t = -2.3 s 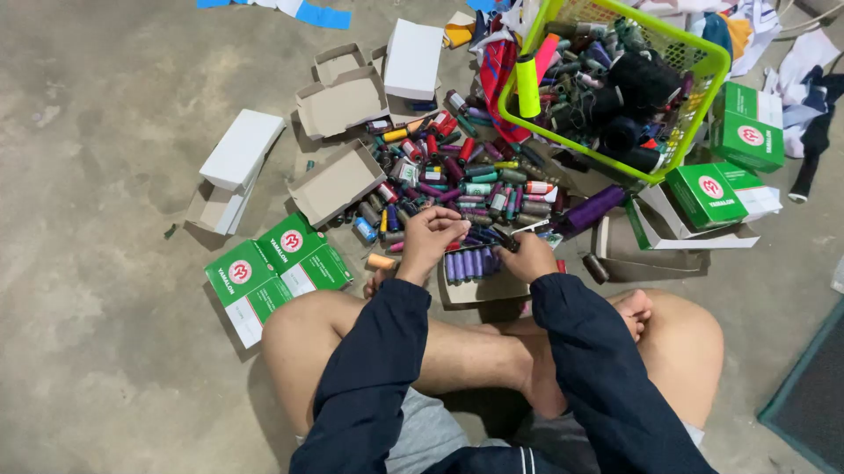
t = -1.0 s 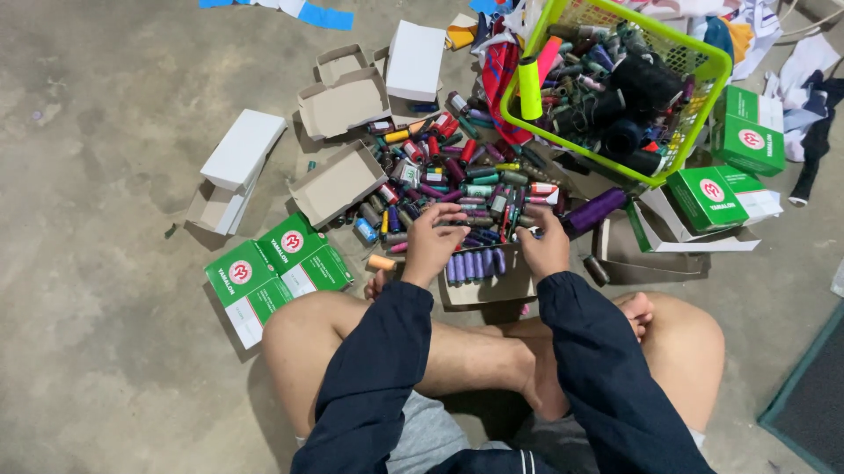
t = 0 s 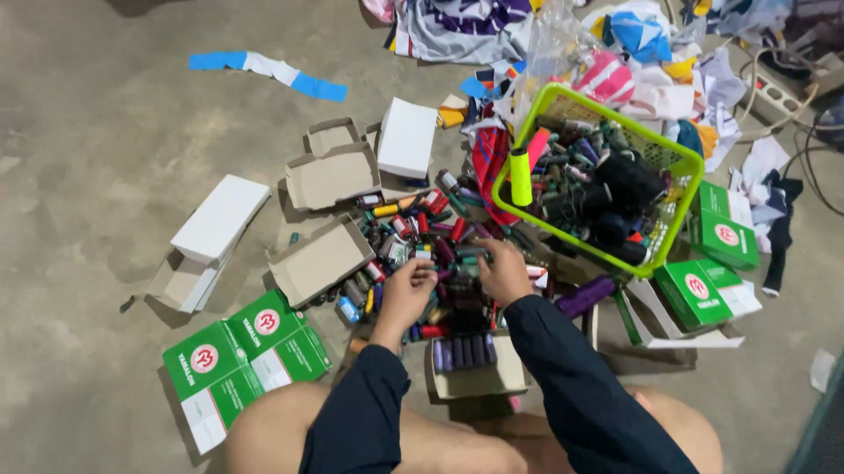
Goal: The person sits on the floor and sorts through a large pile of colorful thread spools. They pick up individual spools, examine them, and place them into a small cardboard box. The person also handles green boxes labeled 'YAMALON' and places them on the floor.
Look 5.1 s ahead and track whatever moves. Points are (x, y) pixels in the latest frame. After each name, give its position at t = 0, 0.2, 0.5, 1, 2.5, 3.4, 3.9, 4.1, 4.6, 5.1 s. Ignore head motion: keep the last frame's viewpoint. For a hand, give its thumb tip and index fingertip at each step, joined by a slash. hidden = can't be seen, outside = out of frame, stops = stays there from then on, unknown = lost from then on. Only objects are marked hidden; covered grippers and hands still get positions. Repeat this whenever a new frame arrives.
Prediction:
lavender thread spool: hidden hidden hidden (470, 243) (507, 378) (503, 365) (509, 371) (509, 374) (510, 368) (514, 364)
left hand: (434, 281)/(433, 266) (430, 275)/(432, 262) (429, 272)/(431, 259) (429, 272)/(431, 261) (499, 386)/(500, 362) (498, 379)/(501, 356) (502, 384)/(501, 359) (501, 382)/(503, 368) (462, 346)/(464, 342) (469, 361)/(475, 329)
right hand: (482, 253)/(474, 240) (475, 241)/(467, 224) (468, 245)/(472, 227) (474, 249)/(477, 240) (514, 392)/(522, 367) (526, 359)/(546, 325) (512, 379)/(517, 356) (509, 382)/(514, 361) (514, 378)/(518, 359) (518, 375)/(522, 357)

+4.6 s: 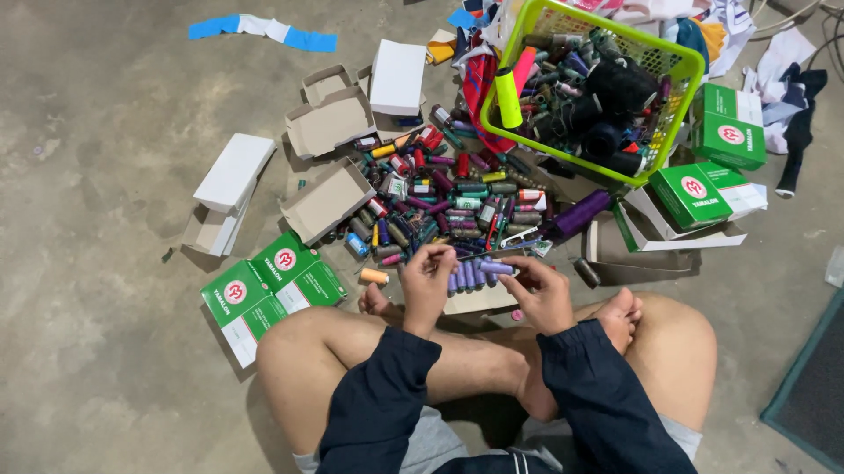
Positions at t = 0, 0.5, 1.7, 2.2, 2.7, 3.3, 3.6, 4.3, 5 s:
lavender thread spool: (496, 267) (499, 264) (497, 264) (498, 264) (491, 270) (482, 268) (452, 215) (460, 214) (463, 213)
red and black thread snips: (492, 230) (492, 230) (492, 230) (492, 230) (492, 230) (492, 230) (492, 230) (502, 225) (508, 213)
left hand: (450, 251)/(452, 248) (461, 268)/(464, 239) (490, 287)/(489, 254) (483, 294)/(479, 242) (487, 280)/(484, 254) (480, 279)/(480, 262) (449, 226)/(446, 208) (458, 225)/(458, 207) (456, 221)/(459, 208)
right hand: (500, 276)/(503, 258) (504, 274)/(507, 257) (503, 272)/(500, 260) (503, 273)/(503, 260) (497, 277)/(496, 262) (492, 279)/(494, 258) (507, 235)/(511, 225) (488, 238)/(508, 220) (505, 234)/(498, 218)

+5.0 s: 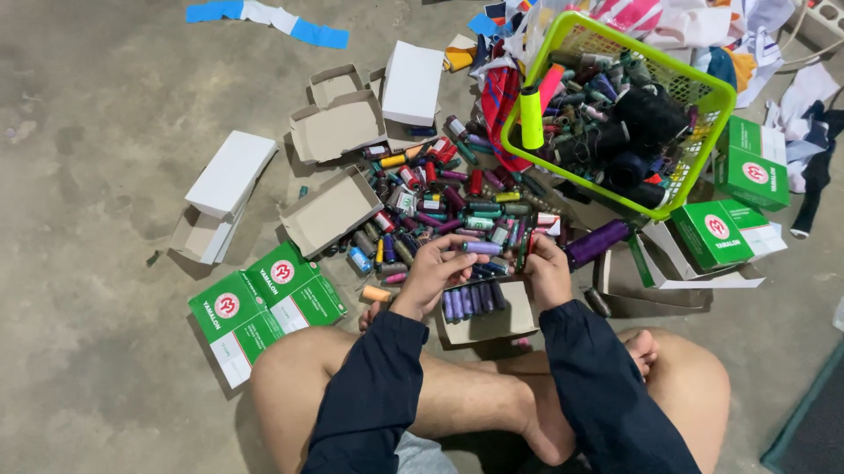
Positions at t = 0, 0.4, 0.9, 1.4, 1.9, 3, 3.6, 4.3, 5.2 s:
red and black thread snips: (526, 246) (533, 255) (529, 250) (535, 250) (546, 244) (537, 248) (533, 249) (505, 249) (498, 262)
left hand: (475, 256)/(478, 241) (480, 260)/(482, 243) (482, 254)/(482, 233) (465, 250)/(478, 239) (481, 246)/(488, 250) (481, 254)/(490, 247) (474, 237)/(482, 259) (460, 235)/(461, 253) (467, 237)/(463, 255)
right hand: (521, 268)/(515, 250) (499, 267)/(522, 261) (497, 252)/(523, 263) (495, 253)/(518, 265) (507, 244)/(535, 261) (504, 245)/(529, 263) (499, 247)/(525, 263) (498, 257)/(500, 252) (494, 258)/(492, 279)

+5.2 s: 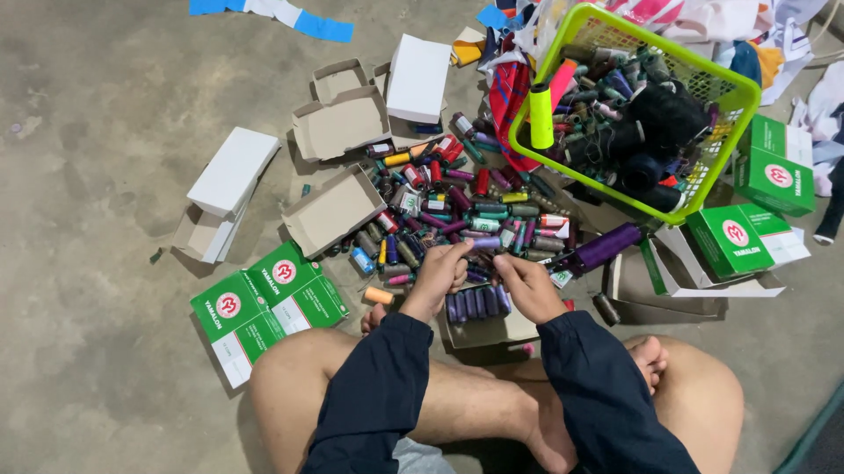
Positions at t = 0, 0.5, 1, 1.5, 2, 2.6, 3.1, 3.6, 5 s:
red and black thread snips: (501, 267) (503, 269) (522, 259) (532, 256) (533, 257) (533, 255) (529, 257) (520, 258) (510, 273)
left hand: (470, 241)/(466, 259) (474, 241)/(473, 257) (479, 242)/(491, 255) (487, 253)/(487, 253) (491, 256)/(500, 253) (485, 245)/(492, 250) (490, 258)/(489, 251) (489, 259)/(488, 252) (494, 265)/(494, 259)
right hand: (497, 263)/(495, 285) (495, 261)/(501, 287) (496, 259)/(500, 238) (499, 252)/(504, 234) (501, 251)/(508, 235) (500, 251)/(508, 234) (499, 254)/(503, 240) (498, 259)/(499, 264) (506, 251)/(509, 277)

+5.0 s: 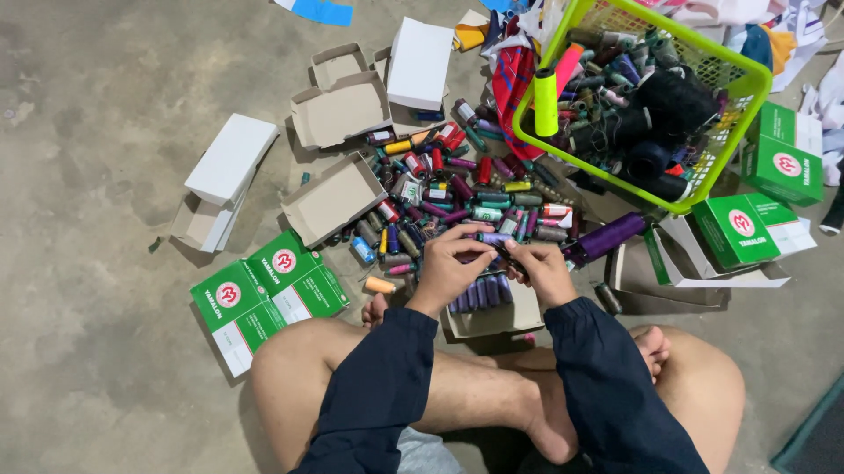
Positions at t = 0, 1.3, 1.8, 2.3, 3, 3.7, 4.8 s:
lavender thread spool: (494, 238) (492, 246) (491, 246) (488, 239) (495, 237) (525, 218) (517, 290)
red and black thread snips: (512, 263) (520, 252) (516, 254) (549, 234) hidden hidden (524, 238)
left hand: (496, 255)/(496, 248) (495, 261)/(495, 254) (492, 262)/(490, 254) (489, 249)/(487, 241) (488, 249)/(486, 241) (467, 230)/(472, 228) (463, 250)/(467, 239)
right hand: (508, 241)/(510, 267) (498, 255)/(493, 241) (496, 251)/(488, 244) (533, 244)/(550, 216) (505, 241)/(502, 231) (533, 225)/(533, 218) (514, 269)/(518, 270)

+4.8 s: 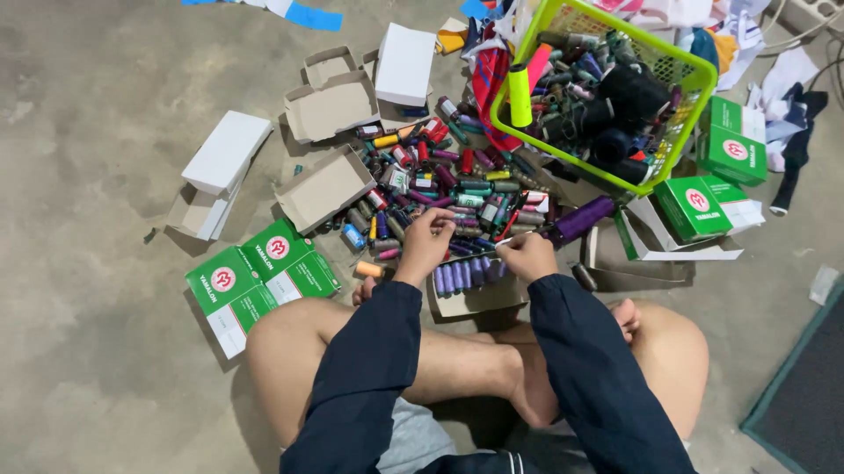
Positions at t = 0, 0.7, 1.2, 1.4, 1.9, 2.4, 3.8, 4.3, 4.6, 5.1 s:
left hand: (451, 228)/(454, 219) (431, 252)/(428, 266) (433, 281)/(428, 281) (431, 278)/(427, 274) (431, 279)/(426, 279) (447, 258)/(434, 267) (470, 235)/(470, 231) (446, 231)/(466, 224) (454, 226)/(462, 217) (461, 234)/(464, 221)
right hand: (499, 251)/(503, 252) (502, 255)/(502, 250) (499, 265)/(499, 255) (498, 267)/(500, 257) (498, 268)/(502, 250) (515, 256)/(522, 247) (592, 231)/(593, 223) (572, 231)/(569, 232) (578, 235)/(564, 228) (556, 258)/(551, 246)

